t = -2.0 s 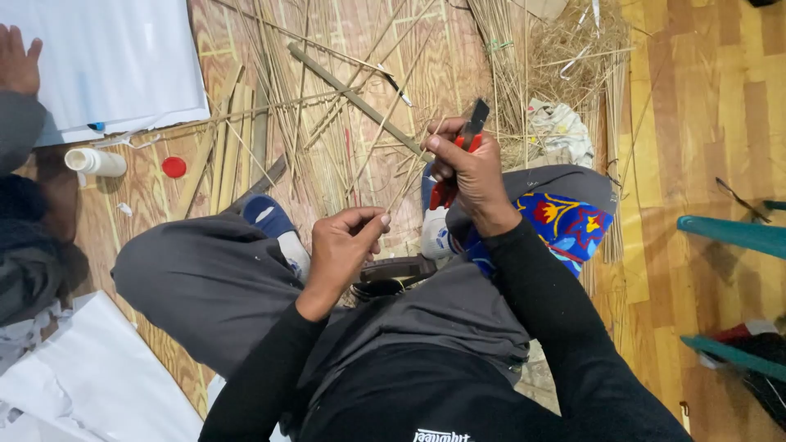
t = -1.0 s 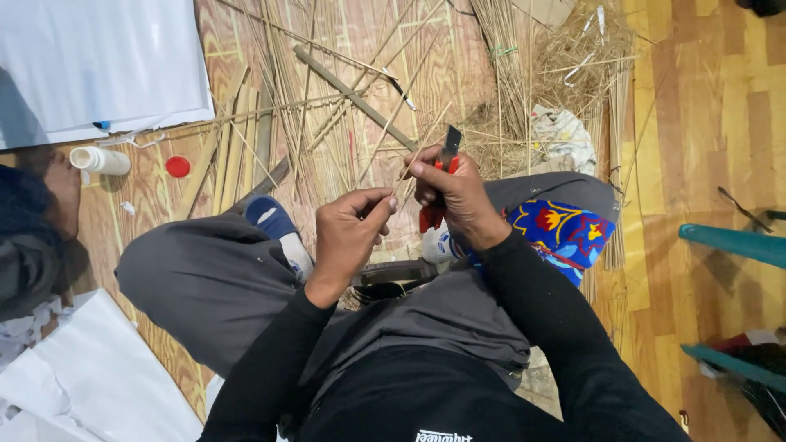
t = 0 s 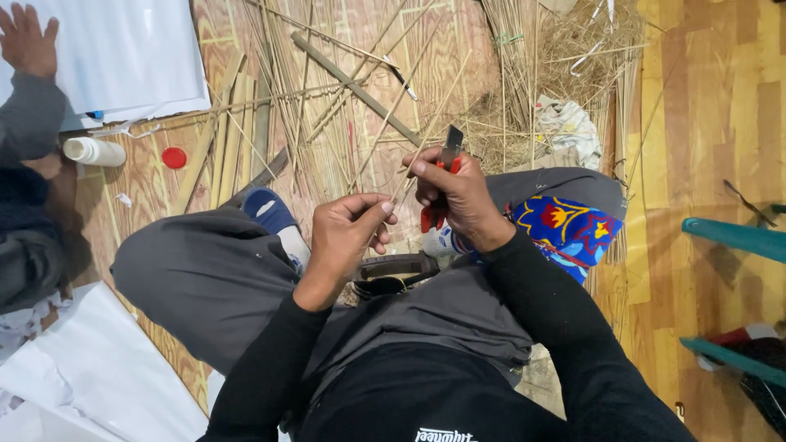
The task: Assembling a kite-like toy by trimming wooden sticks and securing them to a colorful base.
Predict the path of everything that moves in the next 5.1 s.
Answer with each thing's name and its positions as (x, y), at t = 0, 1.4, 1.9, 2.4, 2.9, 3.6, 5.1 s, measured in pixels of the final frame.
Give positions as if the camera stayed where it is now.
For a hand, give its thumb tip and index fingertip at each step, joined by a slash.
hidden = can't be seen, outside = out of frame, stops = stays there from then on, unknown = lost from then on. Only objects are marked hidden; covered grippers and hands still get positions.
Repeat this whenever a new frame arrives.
red utility knife: (443, 176) (433, 189) (449, 175) (472, 154) (467, 160) (448, 173) (465, 172)
thin bamboo stick: (410, 169) (396, 197) (401, 202) (431, 156) (432, 155) (419, 166) (422, 187)
left hand: (387, 205)/(390, 200) (397, 205)/(394, 200) (388, 232)/(386, 227) (408, 200)/(407, 194) (417, 192)/(416, 187) (403, 187)/(409, 183) (416, 202)/(418, 198)
right hand: (416, 165)/(414, 161) (400, 187)/(404, 181) (424, 158)/(420, 156) (453, 131)/(449, 122) (442, 140)/(443, 134) (416, 163)/(422, 160) (437, 149)/(436, 148)

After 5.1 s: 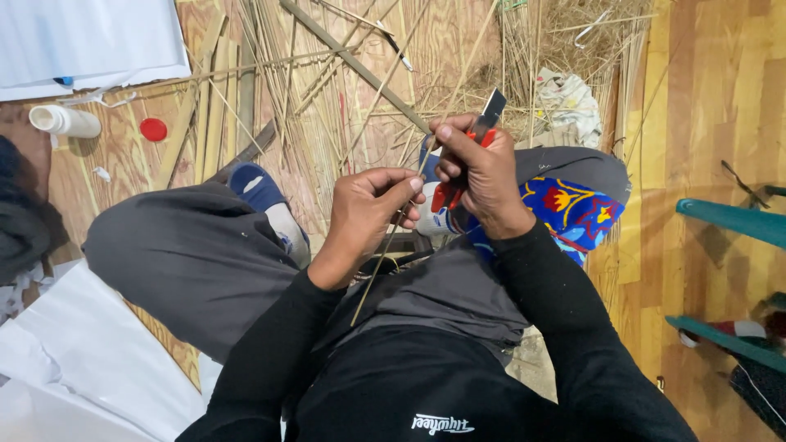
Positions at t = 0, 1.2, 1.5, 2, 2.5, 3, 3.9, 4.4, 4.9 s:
red utility knife: (470, 151) (492, 137) (499, 131) (499, 127) (472, 150) (465, 165) (490, 154) (494, 147) (493, 145)
thin bamboo stick: (424, 166) (424, 176) (420, 187) (414, 205) (388, 222) (379, 247) (393, 230) (399, 225) (402, 219)
left hand: (416, 182)/(419, 178) (382, 242)/(385, 239) (372, 261)/(381, 259) (368, 282)/(374, 281) (424, 172)/(422, 161) (426, 165)/(427, 163) (423, 191)/(425, 193) (419, 193)/(422, 190) (426, 192)/(430, 186)
right hand: (441, 125)/(440, 122) (465, 117)/(466, 118) (476, 107)/(475, 109) (480, 101)/(476, 101) (444, 136)/(445, 139) (437, 153)/(439, 156) (465, 132)/(467, 135) (472, 123)/(470, 124) (469, 124)/(466, 125)

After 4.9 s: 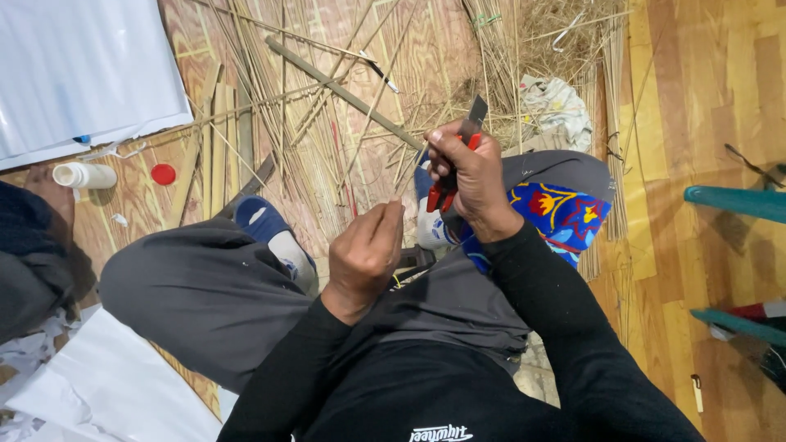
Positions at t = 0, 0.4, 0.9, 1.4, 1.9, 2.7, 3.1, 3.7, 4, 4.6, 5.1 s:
red utility knife: (459, 153) (462, 152) (459, 153) (459, 156) (453, 160) (435, 170) (443, 163) (448, 158) (449, 158) (446, 163) (458, 155)
thin bamboo stick: (381, 233) (382, 243) (371, 252) (371, 249) (367, 251) (365, 251) (361, 251) (362, 253) (362, 254) (355, 271) (361, 275)
left hand: (399, 205)/(401, 199) (406, 219)/(398, 209) (391, 218)/(392, 215) (387, 224)/(390, 223) (381, 223)/(383, 222) (376, 215)/(378, 213) (375, 225)/(376, 220) (379, 220)/(386, 209) (380, 222)/(386, 208) (378, 226)/(380, 212) (378, 233)/(380, 218)
right hand: (433, 136)/(432, 138) (438, 134)/(435, 136) (440, 131)/(438, 132) (431, 139)/(436, 132) (426, 145)/(432, 142) (405, 161)/(412, 162) (415, 146)/(420, 148) (421, 143)/(424, 145) (420, 144)/(424, 147) (422, 149)/(428, 145) (425, 142)/(434, 125)

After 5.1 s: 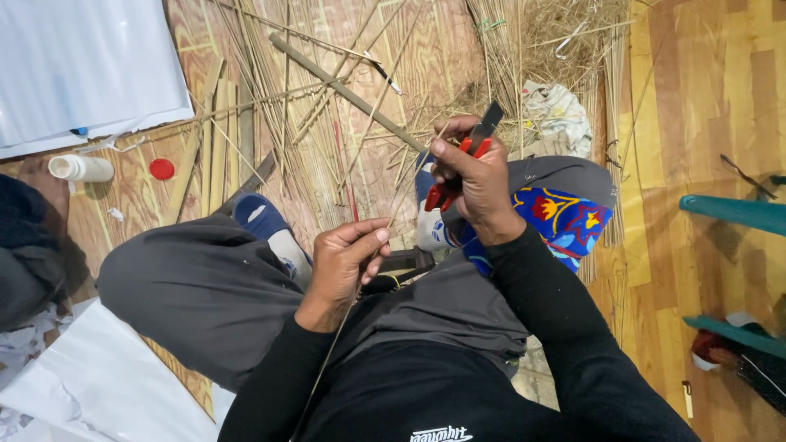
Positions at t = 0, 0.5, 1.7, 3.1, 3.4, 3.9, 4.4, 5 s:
red utility knife: (465, 157) (452, 166) (527, 220) (532, 225) (573, 226) (564, 210) (557, 213) (554, 213)
thin bamboo stick: (365, 275) (364, 273) (427, 272) (426, 272) (421, 266) (422, 271) (419, 272) (425, 263)
left hand: (383, 233)/(385, 219) (385, 226)/(386, 211) (473, 219)/(474, 211) (459, 232)/(460, 223) (451, 231)/(452, 222) (445, 239)/(447, 230) (443, 242)/(446, 233) (459, 226)/(460, 222)
right hand: (434, 144)/(442, 127) (422, 153)/(428, 150) (507, 215)/(513, 200) (485, 214)/(529, 165) (533, 203)/(509, 188) (502, 205)/(474, 180) (497, 208)/(467, 184) (498, 208)/(467, 184)

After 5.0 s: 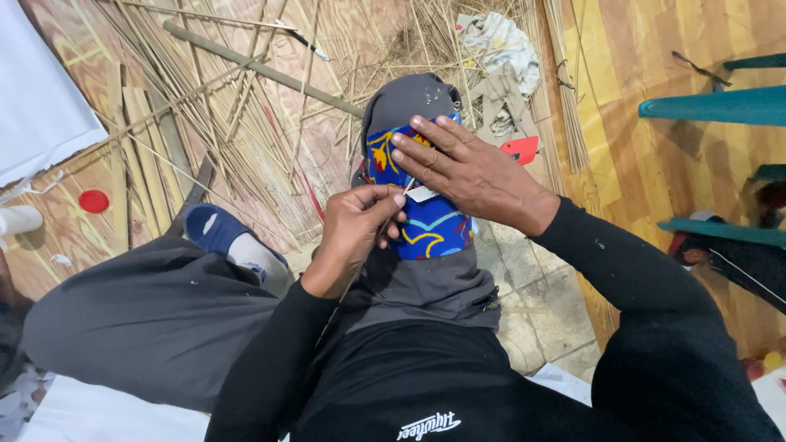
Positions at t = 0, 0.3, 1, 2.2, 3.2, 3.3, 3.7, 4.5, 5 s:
red utility knife: (491, 162) (490, 160) (472, 272) (483, 207) (477, 209) (478, 209) (476, 208) (489, 196) (475, 199)
thin bamboo stick: (372, 246) (374, 242) (381, 241) (405, 271) (401, 271) (402, 269) (404, 265) (418, 253) (414, 242)
left hand: (399, 198)/(402, 192) (400, 198)/(403, 196) (406, 196)/(407, 194) (430, 240)/(428, 231) (422, 247)/(419, 238) (422, 247)/(420, 237) (420, 248)/(419, 237) (413, 260)/(415, 250) (409, 246)/(414, 237)
right hand: (434, 170)/(392, 153) (444, 165)/(415, 138) (457, 278)/(450, 242) (452, 204)/(450, 205) (446, 208)/(443, 200) (447, 207)/(442, 199) (447, 208)/(440, 198) (463, 193)/(460, 182) (444, 195)/(441, 185)

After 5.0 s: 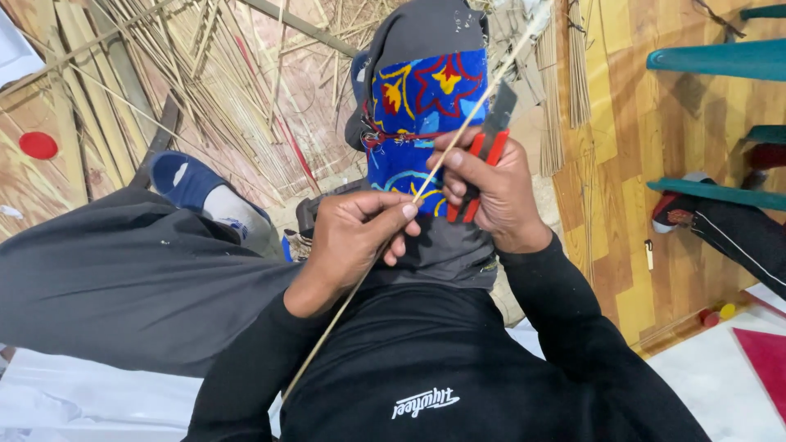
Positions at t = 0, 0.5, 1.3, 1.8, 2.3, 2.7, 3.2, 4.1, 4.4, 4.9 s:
red utility knife: (484, 156) (563, 78) (550, 84) (531, 103) (499, 135) (478, 146) (471, 157) (486, 140) (502, 123) (492, 136)
thin bamboo stick: (413, 204) (419, 182) (422, 187) (425, 180) (436, 156) (412, 175) (418, 168) (411, 184) (399, 199) (378, 221)
left hand: (408, 209)/(413, 199) (386, 218)/(393, 218) (398, 215)/(406, 216) (410, 196)/(418, 197) (424, 167)/(431, 166) (409, 170)/(415, 165) (409, 177)/(413, 171) (390, 209)/(396, 205) (372, 232)/(377, 227) (359, 243)/(365, 233)
right hand: (449, 150)/(445, 138) (561, 39)/(553, 25) (535, 55)/(531, 43) (509, 84)/(509, 77) (464, 115)/(468, 112) (441, 139)/(447, 131) (439, 145)/(442, 140) (454, 127)/(458, 129) (473, 107)/(475, 110) (463, 125)/(462, 124)

